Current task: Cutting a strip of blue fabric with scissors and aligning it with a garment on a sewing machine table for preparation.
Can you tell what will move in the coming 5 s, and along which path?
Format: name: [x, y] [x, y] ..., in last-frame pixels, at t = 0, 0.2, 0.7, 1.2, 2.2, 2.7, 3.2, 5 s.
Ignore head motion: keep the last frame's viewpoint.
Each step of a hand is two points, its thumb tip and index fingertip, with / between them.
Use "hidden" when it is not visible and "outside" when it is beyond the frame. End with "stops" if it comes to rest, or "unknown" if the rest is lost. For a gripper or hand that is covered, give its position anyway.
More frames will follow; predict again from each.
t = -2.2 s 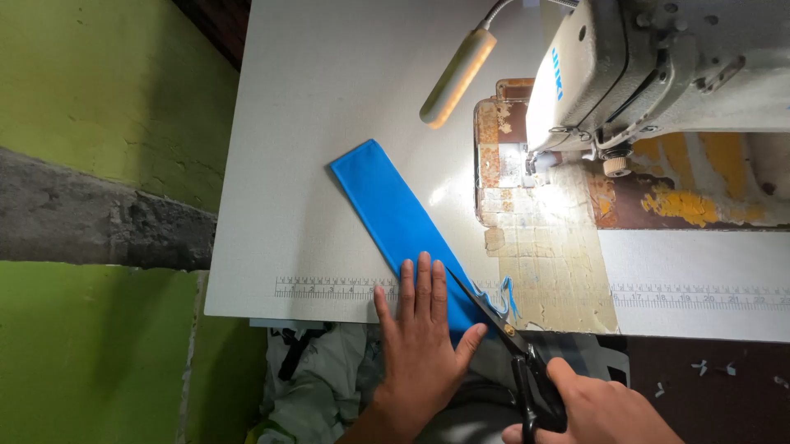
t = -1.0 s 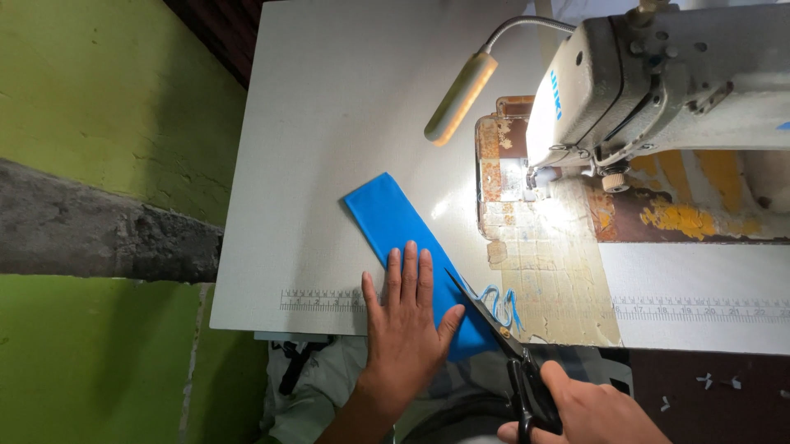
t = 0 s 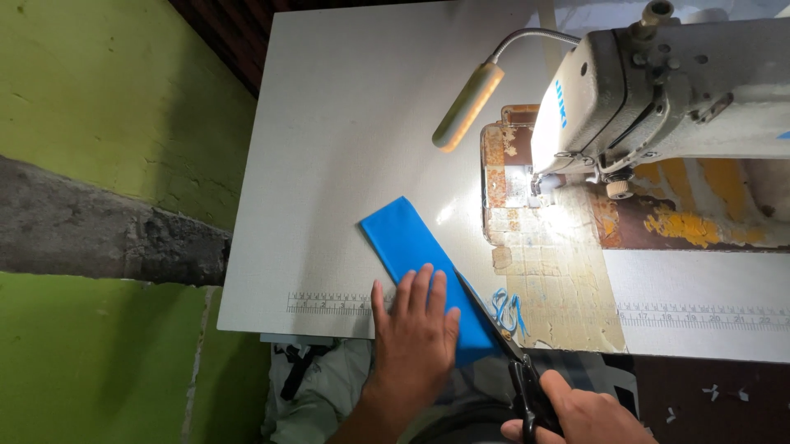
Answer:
blue fabric strip: [449, 296] [446, 296] [453, 310] [454, 312] [460, 333] [463, 335] [460, 330] [418, 224]
black-handled scissors: [516, 355] [515, 353] [512, 349] [513, 351] [510, 350] [524, 368] [504, 346] [641, 380]
left hand: [459, 313]/[442, 274] [449, 284]/[413, 235] [465, 313]/[425, 259] [443, 279]/[408, 230] [461, 311]/[422, 259] [453, 315]/[423, 268] [466, 333]/[429, 282] [460, 256]/[441, 210]
right hand: [505, 426]/[556, 410] [496, 431]/[556, 413] [490, 428]/[548, 409] [491, 432]/[551, 410] [488, 430]/[545, 408] [567, 439]/[580, 418] [483, 424]/[539, 401] [676, 442]/outside

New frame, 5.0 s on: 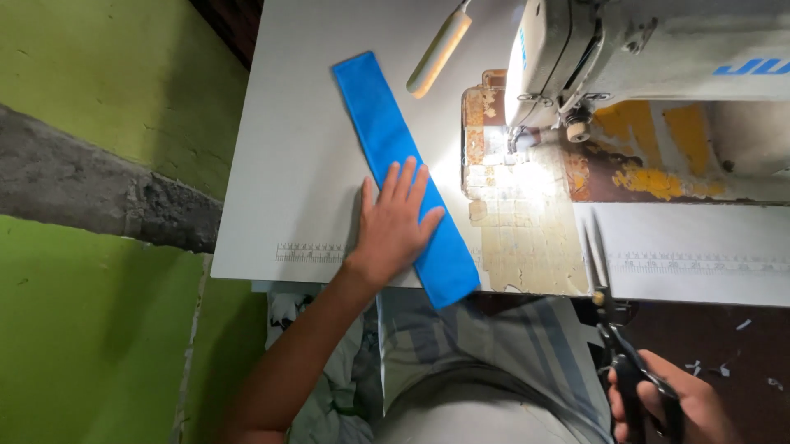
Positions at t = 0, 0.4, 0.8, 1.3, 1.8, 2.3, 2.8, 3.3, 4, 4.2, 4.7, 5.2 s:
blue fabric strip: [402, 179] [402, 170] [402, 172] [402, 171] [402, 172] [406, 180] [407, 180] [406, 180] [388, 179] [383, 186] [382, 195] [422, 249]
black-handled scissors: [607, 323] [574, 341] [546, 356] [537, 342] [538, 343] [530, 337] [521, 329] [518, 326] [569, 335] [644, 326] [696, 189] [700, 192]
left hand: [442, 210]/[425, 166] [476, 275]/[452, 218] [481, 279]/[449, 220] [483, 284]/[450, 224] [486, 286]/[451, 224] [477, 285]/[455, 233] [477, 286]/[457, 234] [477, 286]/[457, 234] [455, 268]/[442, 222] [526, 291]/[509, 241] [456, 313]/[455, 276] [517, 370]/[486, 369]

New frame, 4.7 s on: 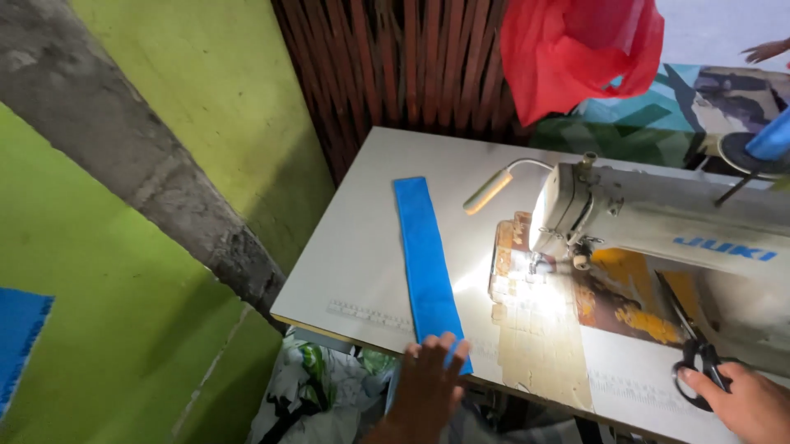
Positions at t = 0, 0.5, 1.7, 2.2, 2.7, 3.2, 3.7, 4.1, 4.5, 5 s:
blue fabric strip: [427, 271] [453, 314] [453, 295] [471, 317] [494, 334] [504, 349] [511, 354] [495, 347] [484, 344] [501, 350]
left hand: [467, 392]/[473, 351] [518, 430]/[490, 429] [435, 244]/[434, 238] [471, 277]/[472, 274] [486, 320]/[489, 313] [523, 345]/[522, 325] [501, 317]/[501, 311] [423, 292]/[417, 275] [436, 297]/[426, 299] [446, 306]/[440, 303]
right hand: [685, 367]/[722, 387] [504, 405]/[479, 351] [481, 337]/[487, 306] [485, 300]/[492, 271] [525, 328]/[525, 311] [531, 343]/[530, 331] [542, 385]/[557, 388] [611, 388]/[599, 381] [570, 372]/[577, 384] [574, 378]/[577, 374]

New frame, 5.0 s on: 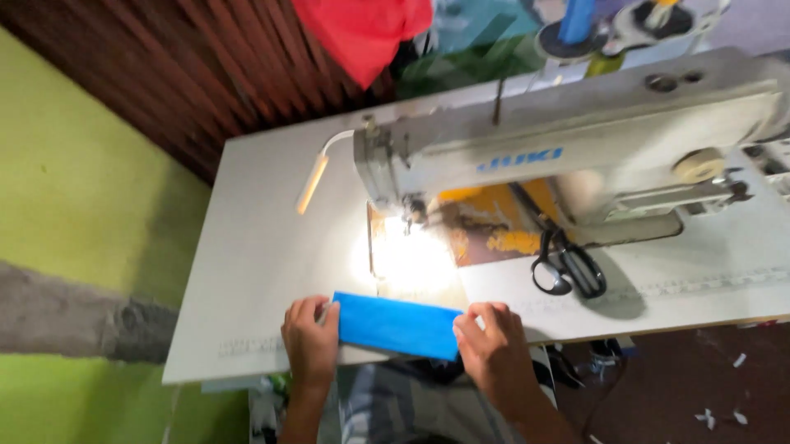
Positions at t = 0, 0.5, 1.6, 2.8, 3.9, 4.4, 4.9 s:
blue fabric strip: [397, 327] [394, 324] [382, 317] [382, 318] [394, 332] [308, 373] [385, 321]
black-handled scissors: [553, 238] [553, 238] [562, 284] [532, 395] [581, 258] stops
left hand: [336, 306]/[332, 305] [335, 302]/[333, 305] [450, 330]/[456, 312] [452, 331]/[451, 317] [344, 314]/[344, 310] [161, 363]/[155, 354] [243, 306]/[248, 301]
right hand: [461, 329]/[459, 326] [456, 333]/[456, 321] [582, 312]/[579, 333] outside [465, 326]/[448, 297] [444, 398]/[427, 387] [501, 316]/[498, 296]

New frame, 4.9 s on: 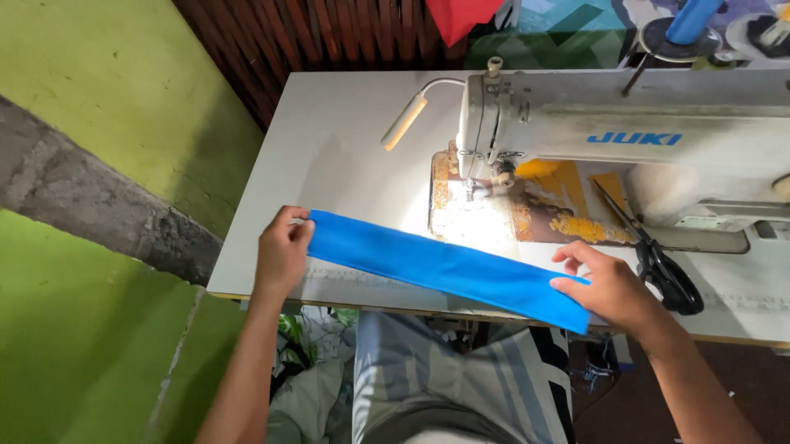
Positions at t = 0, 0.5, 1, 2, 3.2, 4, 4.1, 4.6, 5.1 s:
blue fabric strip: [444, 266] [441, 276] [438, 279] [445, 285] [437, 281] [439, 268] [439, 268] [438, 272] [438, 334]
left hand: [310, 223]/[313, 221] [326, 311]/[328, 265] [310, 278]/[318, 274] [310, 264]/[315, 285] [305, 290]/[320, 280] [311, 258]/[311, 260] [314, 255]/[311, 256] [316, 258]/[314, 257] [293, 325]/[304, 322]
right hand: [558, 285]/[556, 267] [560, 341]/[548, 302] [579, 317]/[566, 306] [591, 310]/[579, 326] [582, 316]/[563, 305] [570, 289]/[580, 295] [572, 286]/[581, 292] [565, 289]/[576, 282] [603, 363]/[583, 350]

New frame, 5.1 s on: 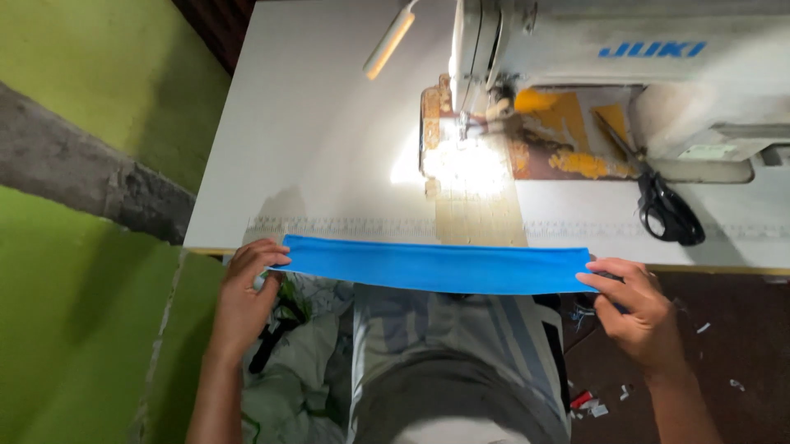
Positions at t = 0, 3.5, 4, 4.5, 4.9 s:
blue fabric strip: [432, 268] [420, 359] stops
green and white garment: hidden outside outside [270, 141] [278, 149]
left hand: [278, 270]/[290, 267] outside unknown
right hand: [599, 292]/[580, 280] [263, 355]/[238, 307] [257, 326]/[243, 318] [338, 179]/[305, 116] [404, 235]/[396, 208]

